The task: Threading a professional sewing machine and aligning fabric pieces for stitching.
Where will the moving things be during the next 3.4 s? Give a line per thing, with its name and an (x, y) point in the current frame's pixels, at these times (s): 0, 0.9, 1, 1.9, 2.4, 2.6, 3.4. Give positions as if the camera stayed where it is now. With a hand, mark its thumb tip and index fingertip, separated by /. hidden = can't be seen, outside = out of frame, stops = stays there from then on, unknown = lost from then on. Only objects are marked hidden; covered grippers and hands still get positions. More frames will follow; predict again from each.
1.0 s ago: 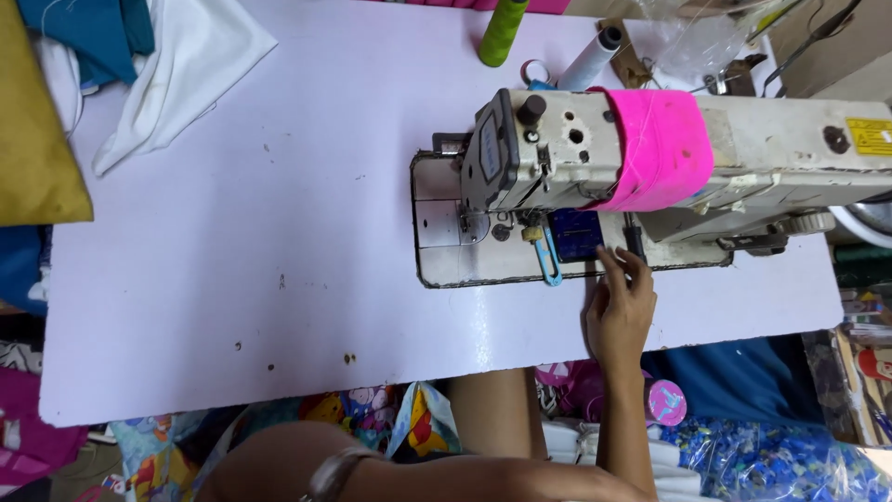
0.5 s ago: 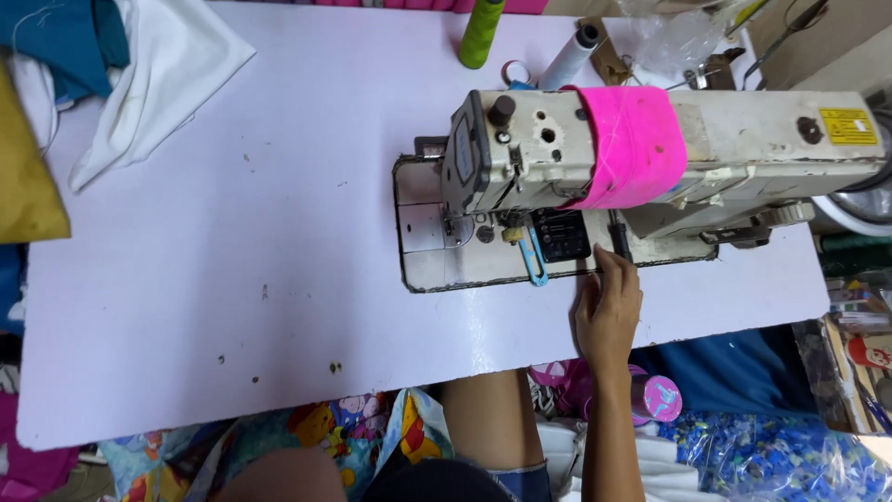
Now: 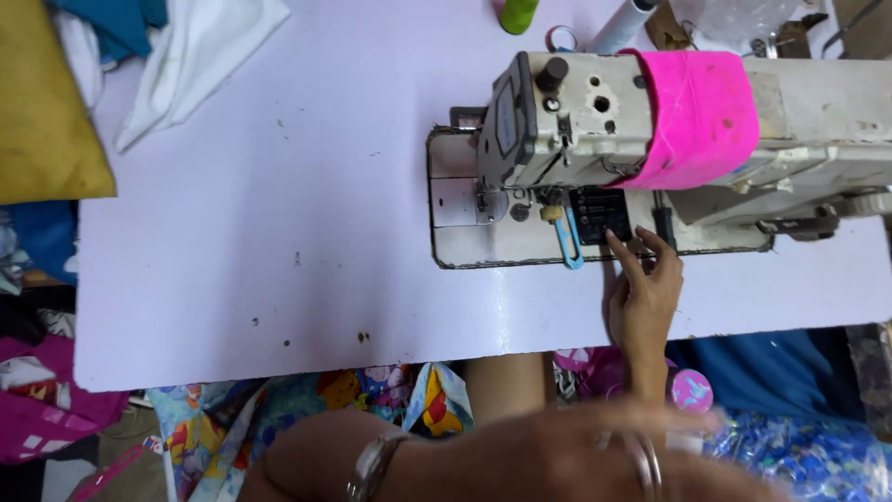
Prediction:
colorful Winnie the Pooh print fabric: (332, 392) (332, 392) (299, 436) outside (274, 500) outside (370, 314)
left hand: outside/(717, 445) (425, 419)/(407, 376) (435, 403)/(417, 371) (386, 417)/(392, 407) (316, 425)/(310, 418) (215, 476)/(212, 478) (401, 250)/(371, 240)
right hand: (640, 269)/(609, 235) (488, 408)/(480, 405) (492, 433)/(471, 386) (456, 434)/(460, 419) (489, 413)/(497, 397) (487, 458)/(499, 443) (494, 266)/(494, 226)

